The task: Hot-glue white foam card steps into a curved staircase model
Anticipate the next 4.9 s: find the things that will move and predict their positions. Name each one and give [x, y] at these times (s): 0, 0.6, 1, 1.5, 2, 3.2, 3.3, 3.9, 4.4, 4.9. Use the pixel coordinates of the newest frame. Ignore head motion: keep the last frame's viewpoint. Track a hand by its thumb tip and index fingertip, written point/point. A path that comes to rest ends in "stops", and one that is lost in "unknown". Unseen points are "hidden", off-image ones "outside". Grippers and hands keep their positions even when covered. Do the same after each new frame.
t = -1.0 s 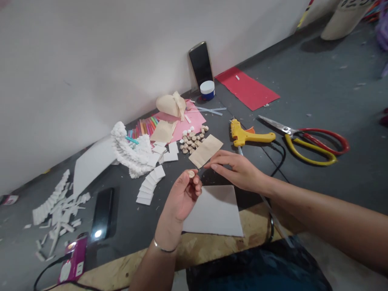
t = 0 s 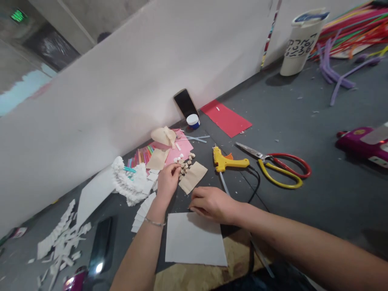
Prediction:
tan paper piece: [193, 177] [196, 173] [191, 175] [189, 218] [197, 251] [197, 239] [197, 239] [197, 238] [199, 237] [194, 238]
left hand: [179, 169]/[182, 167] [187, 180]/[186, 175] [185, 181]/[185, 181] [178, 225]/[186, 219] [183, 255]/[191, 249] [182, 244]/[183, 247] [181, 243]/[181, 249] [182, 240]/[178, 252] [185, 246]/[196, 238] [179, 248]/[190, 237]
right hand: [193, 206]/[194, 211] [194, 202]/[196, 208] [195, 194]/[193, 197] [196, 213]/[191, 215] [212, 247]/[206, 247] [211, 234]/[219, 236] [211, 233]/[220, 235] [211, 230]/[221, 238] [210, 229]/[212, 229] [205, 282]/[196, 239]

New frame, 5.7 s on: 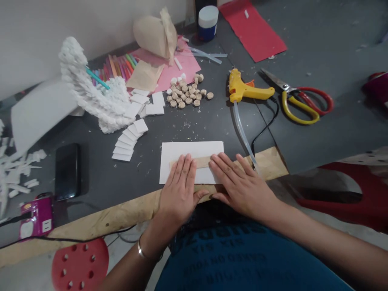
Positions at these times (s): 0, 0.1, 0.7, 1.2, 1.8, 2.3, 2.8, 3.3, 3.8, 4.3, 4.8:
tan paper piece: [202, 162] [203, 162] [192, 178] [187, 165] [191, 167] [192, 167] [191, 169] [191, 167] [190, 167] [189, 167] [183, 169]
left hand: [208, 190]/[198, 160] [205, 189]/[198, 161] [184, 191]/[190, 180] [177, 167]/[179, 165] [177, 173]/[177, 173] [175, 172]/[174, 175] [178, 174]/[178, 171] [175, 170]/[174, 173] [175, 170]/[172, 175] [172, 169]/[175, 166] [171, 179]/[180, 167]
right hand: [213, 190]/[209, 163] [219, 187]/[215, 164] [201, 180]/[199, 180] [200, 156]/[199, 161] [213, 166]/[206, 166] [213, 164]/[214, 166] [210, 165]/[208, 166] [209, 161]/[212, 163] [208, 158]/[214, 159] [209, 157]/[208, 155] [205, 169]/[195, 167]

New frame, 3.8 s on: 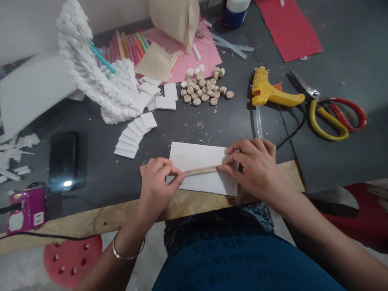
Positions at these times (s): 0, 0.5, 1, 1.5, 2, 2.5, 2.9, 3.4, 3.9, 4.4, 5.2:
tan paper piece: [201, 171] [200, 172] [194, 174] [212, 171] [211, 175] [209, 184] [207, 174] [202, 167] [202, 167] [201, 168] [193, 171]
left hand: [183, 173]/[179, 177] [180, 171]/[184, 168] [180, 183]/[190, 171] [222, 202]/[212, 169] [206, 188]/[209, 173] [201, 190]/[203, 183] [204, 175]/[204, 178] [193, 167]/[195, 168] [187, 168]/[194, 168] [188, 171]/[192, 170] [183, 178]/[194, 173]
right hand: [221, 164]/[228, 166] [223, 163]/[222, 161] [219, 177]/[207, 172] [236, 179]/[221, 167] [229, 178]/[219, 171] [219, 179]/[215, 178] [214, 168]/[216, 171] [213, 162]/[215, 165] [215, 162]/[213, 164] [224, 168]/[210, 167] [220, 169]/[197, 167]

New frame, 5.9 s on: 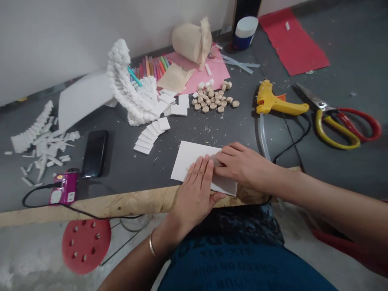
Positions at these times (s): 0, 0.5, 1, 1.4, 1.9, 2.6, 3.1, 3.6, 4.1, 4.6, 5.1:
tan paper piece: [214, 170] [220, 165] [217, 165] [216, 165] [222, 165] [219, 168] [217, 168] [214, 129] [212, 116] [219, 114] [218, 113]
left hand: [230, 198]/[214, 161] [225, 192]/[220, 161] [226, 192]/[224, 164] [225, 192]/[225, 165] [225, 190]/[226, 166] [211, 169]/[211, 169] [211, 166]/[211, 171] [212, 134]/[210, 142] [207, 124]/[203, 136] [210, 126]/[210, 139] [207, 127]/[204, 136]
right hand: [222, 169]/[217, 169] [232, 164]/[229, 165] [240, 166]/[237, 168] [243, 167]/[236, 168] [242, 178]/[229, 166] [229, 163]/[233, 167] [229, 163]/[229, 165] [224, 119]/[220, 116] [206, 118]/[206, 127] [217, 109]/[220, 120] [228, 100]/[223, 109]

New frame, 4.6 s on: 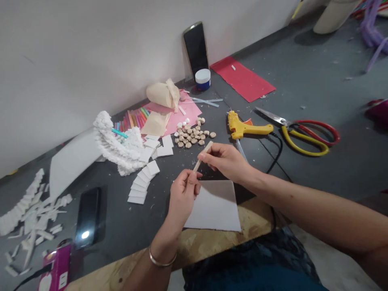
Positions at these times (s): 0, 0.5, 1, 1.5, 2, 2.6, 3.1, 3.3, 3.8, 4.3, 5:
tan paper piece: [202, 157] [200, 157] [202, 166] [203, 169] [202, 175] [198, 172] stops
left hand: [196, 170]/[200, 180] [194, 172]/[194, 178] [195, 175]/[194, 179] [193, 182]/[196, 181] [193, 181]/[195, 183] [193, 178]/[192, 178] [196, 177]/[194, 175] [196, 176]/[196, 175] [195, 175]/[194, 175] [194, 174]/[196, 171] [194, 177]/[197, 175]
right hand: [198, 154]/[204, 160] [205, 146]/[204, 151] [209, 136]/[211, 143] [210, 134]/[213, 144] [202, 181]/[199, 178] [198, 176]/[200, 178] [198, 176]/[200, 178] [198, 175]/[202, 177] [200, 176]/[199, 176] [198, 175]/[202, 178] [199, 177]/[200, 180]

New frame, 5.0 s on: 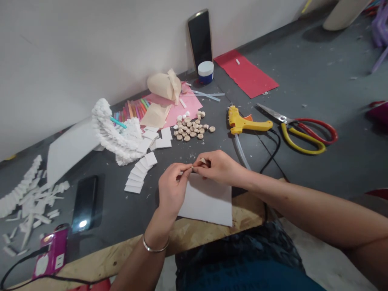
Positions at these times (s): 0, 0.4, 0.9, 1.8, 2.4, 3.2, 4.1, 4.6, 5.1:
tan paper piece: [195, 167] [194, 164] [193, 165] [192, 169] [192, 167] [192, 171] [192, 169] [194, 174] [195, 167]
left hand: [190, 168]/[193, 167] [189, 168]/[193, 164] [190, 169]/[192, 166] [193, 171]/[189, 172] [192, 170]/[192, 167] [196, 173]/[188, 175] [198, 175]/[191, 165] [197, 177]/[196, 174] [195, 172]/[196, 169]
right hand: [195, 169]/[196, 172] [193, 168]/[195, 167] [195, 167]/[195, 169] [197, 170]/[194, 172] [198, 168]/[196, 170] [198, 171]/[195, 174] [193, 170]/[196, 175] [200, 176]/[200, 179] [196, 169]/[199, 172]

